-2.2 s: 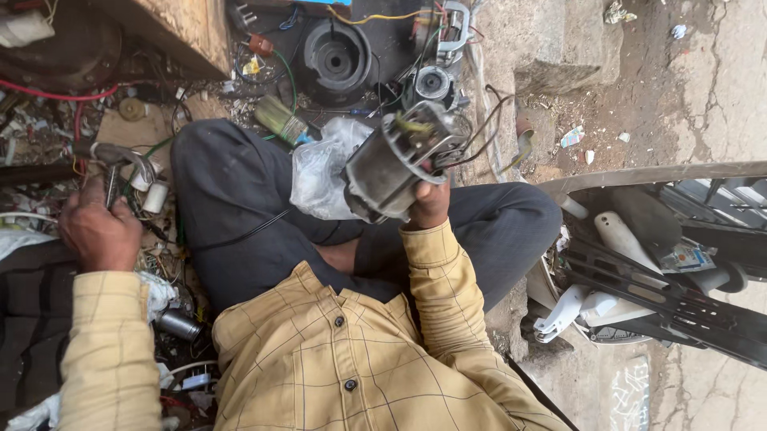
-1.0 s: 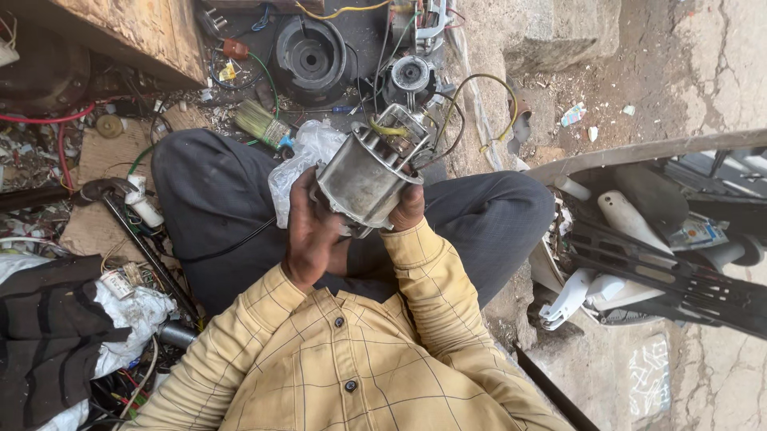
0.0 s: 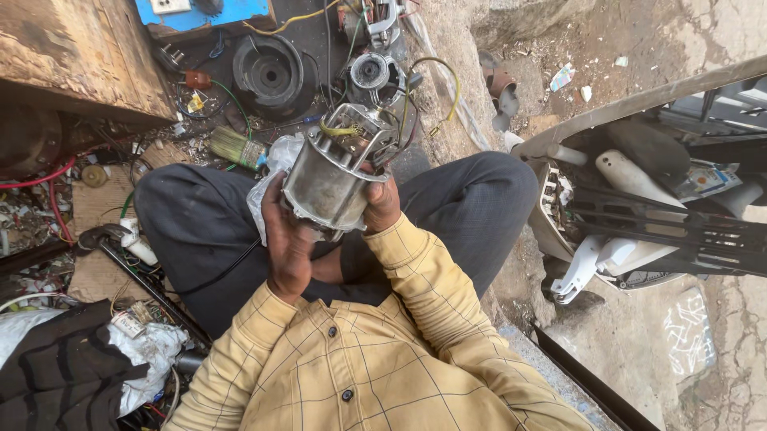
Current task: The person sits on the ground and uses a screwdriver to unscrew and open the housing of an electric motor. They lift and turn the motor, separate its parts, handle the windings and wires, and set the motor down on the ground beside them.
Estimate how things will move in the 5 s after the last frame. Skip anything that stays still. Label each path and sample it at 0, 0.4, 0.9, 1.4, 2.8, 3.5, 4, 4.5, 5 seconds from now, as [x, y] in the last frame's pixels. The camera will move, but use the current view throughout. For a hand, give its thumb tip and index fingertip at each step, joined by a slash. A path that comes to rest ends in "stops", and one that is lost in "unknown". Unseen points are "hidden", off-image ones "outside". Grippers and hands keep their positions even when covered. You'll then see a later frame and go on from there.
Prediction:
electric motor with loose wires: [336, 176] [335, 175] [334, 174] [333, 176] [336, 177] [337, 179] [410, 141] [435, 127] [440, 129]
clear plastic bag: [276, 174] [276, 174] [276, 174] [276, 174] [276, 174] [276, 174] [276, 174] [346, 200] [282, 228]
left hand: [308, 231]/[282, 177] [310, 225]/[282, 178] [312, 231]/[279, 176] [303, 225]/[284, 174] [315, 230]/[277, 175] [308, 235]/[284, 177] [217, 169]/[209, 149] [359, 256]/[365, 238] [274, 291]/[269, 277]
right hand: [376, 191]/[342, 141] [376, 194]/[348, 136] [379, 191]/[348, 139] [379, 189]/[356, 135] [381, 193]/[353, 144] [376, 203]/[356, 140] [471, 150]/[423, 103] [503, 145]/[424, 75] [487, 152]/[403, 85]

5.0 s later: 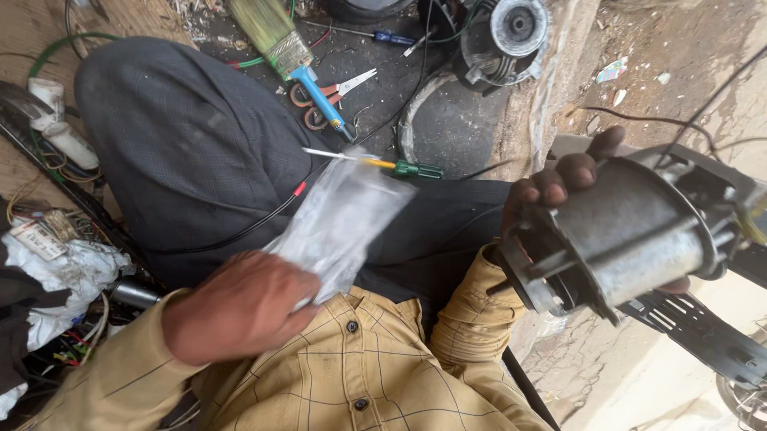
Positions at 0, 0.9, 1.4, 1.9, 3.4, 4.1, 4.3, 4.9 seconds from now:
electric motor with loose wires: [623, 233] [615, 250] [606, 250] [592, 237] outside [583, 329] [595, 330] [574, 325]
clear plastic bag: [336, 227] [342, 216] [242, 256] [9, 204] outside stops
paintbrush with blue handle: [290, 60] [287, 68] [71, 75] hidden outside stops
green and yellow screwdriver: [383, 164] [396, 158] [312, 158] outside [90, 21] stops
orange-handled scissors: [332, 95] [332, 95] [332, 95] [332, 95] [308, 134] [295, 107] stops
black wire with red tape: [300, 189] hidden hidden [133, 44] [331, 130] hidden hidden hidden
left hand: [314, 313]/[308, 288] [363, 149]/[357, 143] [217, 204]/[212, 197] outside [323, 225]/[337, 187] [398, 175]/[401, 161] [395, 172]/[398, 165] [406, 148]/[411, 117]
right hand: [668, 297]/[603, 144] [626, 251]/[609, 160] [613, 281]/[602, 160] [580, 260]/[596, 137] outside/[574, 370] [598, 318]/[583, 260] [611, 315]/[596, 257] [591, 292]/[580, 244]

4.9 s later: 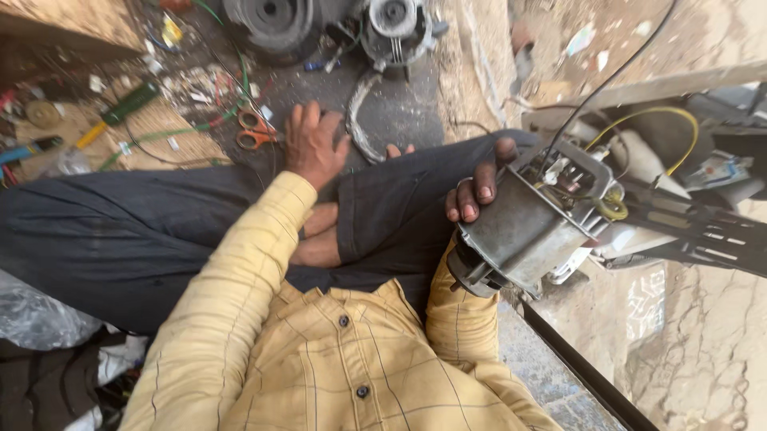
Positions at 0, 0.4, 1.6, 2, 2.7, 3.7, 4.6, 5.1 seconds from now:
electric motor with loose wires: [533, 221] [521, 209] [688, 122] [643, 146] [606, 130] [578, 116] [332, 332] [215, 213]
metal motor housing with round coupler: [394, 30] [409, 25] hidden hidden [53, 120] stops
left hand: [356, 132]/[348, 104] [402, 61]/[437, 3] unknown
right hand: [541, 187]/[501, 141] [594, 237]/[497, 138] [694, 178]/outside [654, 171]/[644, 43] [624, 157]/[589, 71] [644, 151]/[567, 29] [508, 332]/[179, 216] [236, 249]/[160, 91]

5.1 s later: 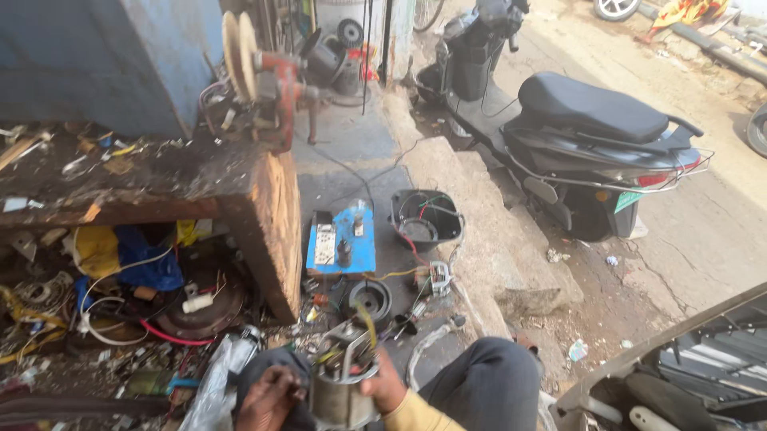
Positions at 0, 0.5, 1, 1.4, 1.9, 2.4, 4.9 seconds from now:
electric motor with loose wires: [344, 381] [291, 384] [279, 403] [271, 413] [274, 421] [284, 426] hidden
left hand: [291, 356]/[296, 355] [257, 351]/[254, 376] [254, 361]/[244, 379] [249, 363]/[237, 376] [271, 358]/[259, 364] [280, 368]/[272, 368] unknown
right hand: [360, 388]/[333, 323] [311, 401]/[302, 339] [305, 413]/[291, 365] [292, 426]/[283, 386] outside/[276, 400] outside/[263, 417] [373, 338]/[380, 342]

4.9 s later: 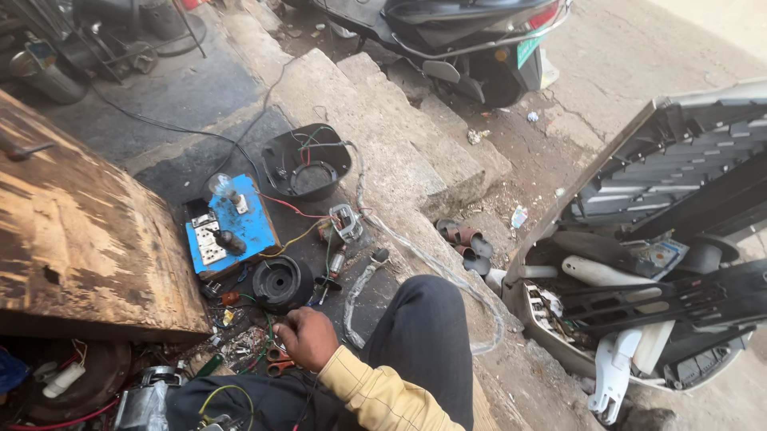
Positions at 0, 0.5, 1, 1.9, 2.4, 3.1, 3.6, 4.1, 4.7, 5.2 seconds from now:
right hand: [267, 323]/[279, 323] [258, 359]/[272, 357] [288, 339]/[296, 330] [304, 353]/[308, 353] [308, 348]/[308, 341] [241, 370]/[247, 350] [240, 330]/[246, 334] [247, 297]/[257, 296] [270, 392]/[263, 383] outside/[245, 419]

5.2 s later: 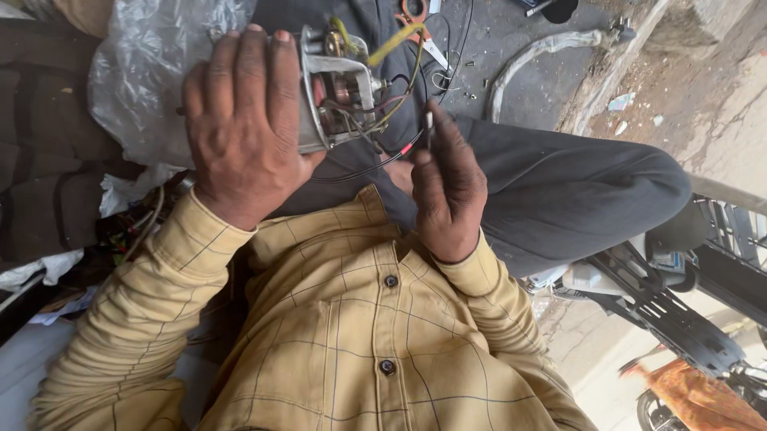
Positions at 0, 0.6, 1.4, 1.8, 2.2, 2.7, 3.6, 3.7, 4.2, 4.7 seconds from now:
electric motor with loose wires: [306, 93] [311, 89] [317, 88] [312, 87] [301, 73] [306, 75] [302, 76] [305, 74] [311, 83] [310, 87]
small steel spanner: [429, 129] [388, 108] [392, 89] [409, 89] [428, 88] [387, 86] [490, 48] stops
left hand: [326, 129]/[274, 38] [309, 134]/[267, 40] [323, 129]/[268, 39] [319, 132]/[266, 39] [309, 122]/[250, 6] [315, 121]/[262, 21] [317, 124]/[267, 17] [318, 124]/[267, 17] [320, 131]/[273, 24] [314, 123]/[268, 35]
right hand: [421, 152]/[427, 105] [390, 132]/[395, 94] [394, 139]/[393, 80] [390, 132]/[408, 86] [416, 121]/[411, 101] [389, 112]/[395, 83] [416, 48]/[407, 13] [405, 38]/[399, 35] [383, 68]/[388, 83] [370, 86]/[368, 78]

